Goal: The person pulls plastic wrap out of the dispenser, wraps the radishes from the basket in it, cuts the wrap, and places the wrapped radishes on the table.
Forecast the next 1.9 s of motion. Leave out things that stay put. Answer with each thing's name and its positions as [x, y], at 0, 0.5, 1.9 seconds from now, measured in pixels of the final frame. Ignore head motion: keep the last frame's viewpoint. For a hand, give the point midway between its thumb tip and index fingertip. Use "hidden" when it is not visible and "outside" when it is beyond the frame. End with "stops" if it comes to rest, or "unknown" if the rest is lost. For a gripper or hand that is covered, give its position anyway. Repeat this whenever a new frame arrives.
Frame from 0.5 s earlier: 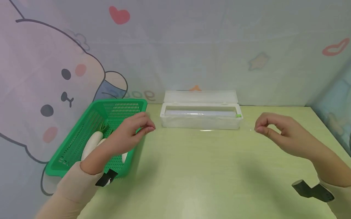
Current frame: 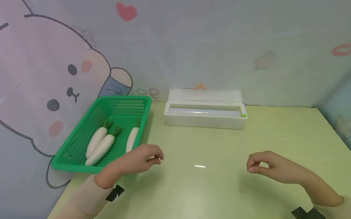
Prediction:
clear plastic wrap sheet: [205, 143] [204, 150] [202, 153]
left hand: [161, 159] [160, 168] [144, 113]
right hand: [245, 169] [233, 179] [229, 183]

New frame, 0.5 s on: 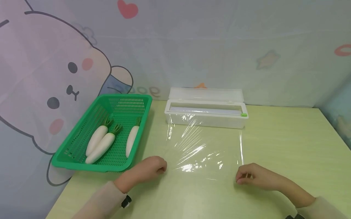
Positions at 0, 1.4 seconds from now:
left hand: [160, 167] [144, 112]

